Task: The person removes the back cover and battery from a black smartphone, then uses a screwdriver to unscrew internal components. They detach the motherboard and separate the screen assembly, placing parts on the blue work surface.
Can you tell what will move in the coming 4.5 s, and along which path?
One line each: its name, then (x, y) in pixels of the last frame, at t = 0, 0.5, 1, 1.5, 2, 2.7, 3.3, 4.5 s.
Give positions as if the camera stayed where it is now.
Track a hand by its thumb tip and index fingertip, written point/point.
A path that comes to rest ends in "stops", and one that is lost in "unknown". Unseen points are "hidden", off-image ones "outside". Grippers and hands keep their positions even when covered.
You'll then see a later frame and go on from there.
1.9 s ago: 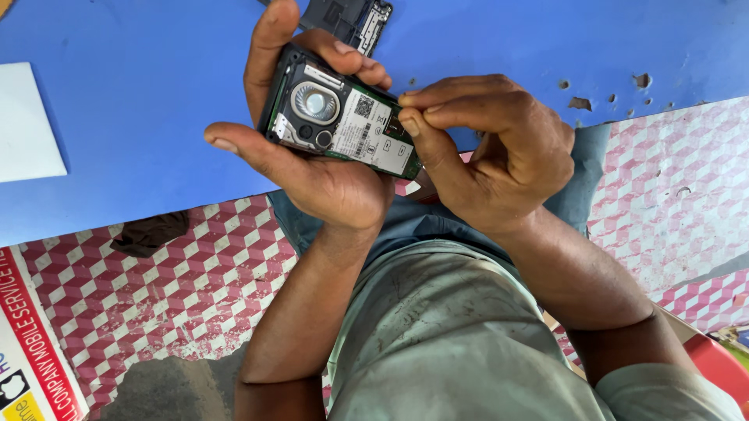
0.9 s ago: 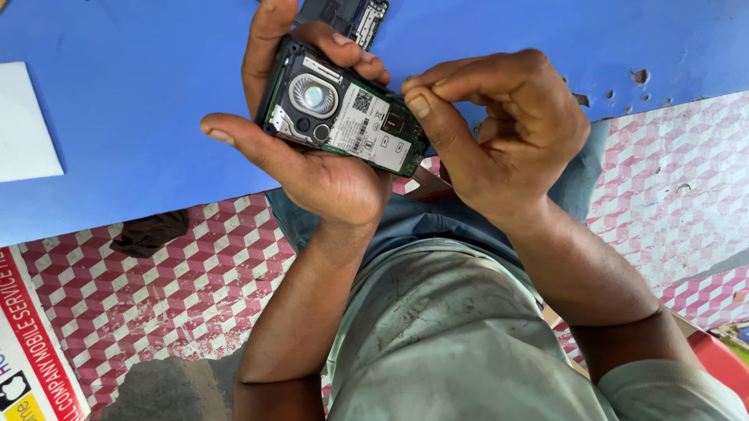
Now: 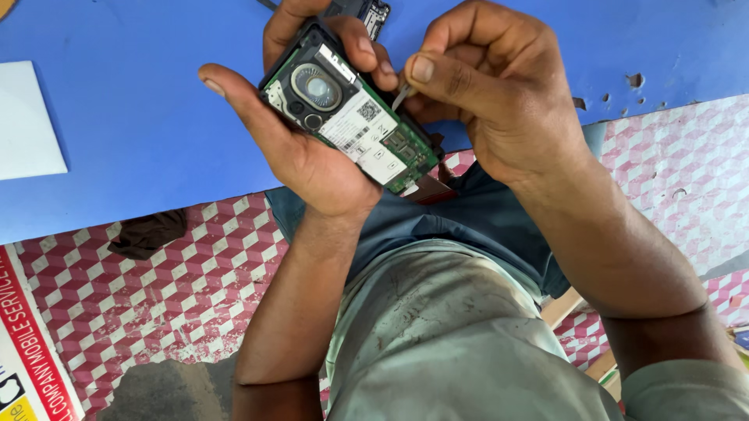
green phone circuit board with screen: (350, 117) (342, 61) outside outside outside outside outside outside
black phone front housing with keypad: (357, 94) (351, 44) outside outside outside stops
small metal scalpel blade: (401, 96) (460, 97) (514, 98) (514, 98) (514, 98) (514, 98) (514, 98) (511, 116)
left hand: (206, 85)/(333, 35) (178, 47)/outside outside outside outside outside unknown
right hand: (429, 61)/(430, 56) (514, 27)/outside outside outside outside outside outside (521, 187)/(544, 137)

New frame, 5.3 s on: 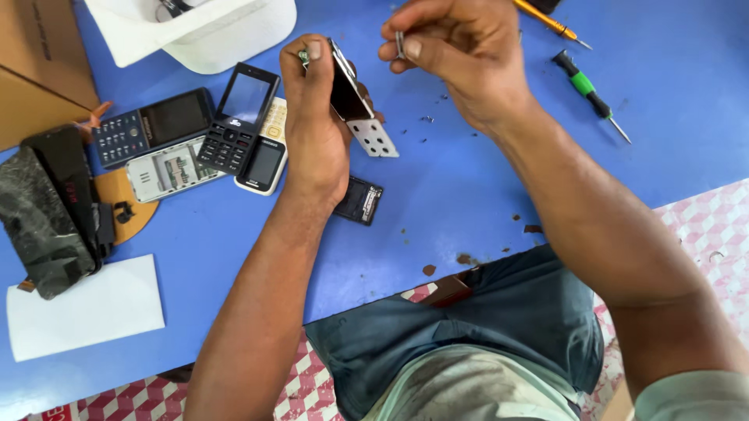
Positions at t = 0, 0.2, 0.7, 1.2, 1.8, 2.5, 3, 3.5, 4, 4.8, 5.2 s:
green phone circuit board with screen: (353, 99) (355, 98) (385, 102) (384, 102) (366, 103) (372, 105) (321, 100) (383, 101) (373, 103) (374, 98) (323, 88)
small metal scalpel blade: (400, 44) (419, 34) hidden hidden hidden (429, 35) (434, 177) stops
left hand: (313, 48)/(327, 44) (386, 94)/(333, 37) (423, 107)/(372, 64) (422, 107)/(370, 72) (411, 99)/(355, 80) (411, 112)/(353, 60) (326, 96)/(298, 28) (391, 111)/(365, 25) (395, 96)/(348, 29) (392, 98)/(353, 28) (316, 64)/outside
right hand: (405, 38)/(397, 12) (426, 60)/(426, 20) (405, 64)/(418, 44) (400, 66)/(423, 56) (366, 75)/(388, 78) (432, 42)/(438, 37) (420, 203)/(411, 187) (408, 75)/(386, 59) (404, 79)/(382, 58) (402, 76)/(381, 57) (446, 4)/(462, 14)

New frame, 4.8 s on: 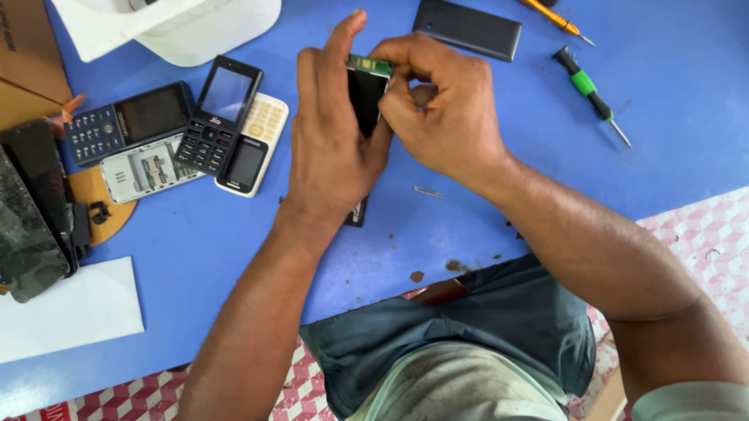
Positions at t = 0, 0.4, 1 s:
green phone circuit board with screen: (369, 103) (313, 92) (361, 129)
small metal scalpel blade: (427, 191) (427, 191) (433, 212)
left hand: (388, 102)/(347, 29) (306, 67)/outside (349, 109)/(374, 23)
right hand: (399, 79)/(377, 59) (447, 3)/(464, 14) (444, 220)/(442, 214)

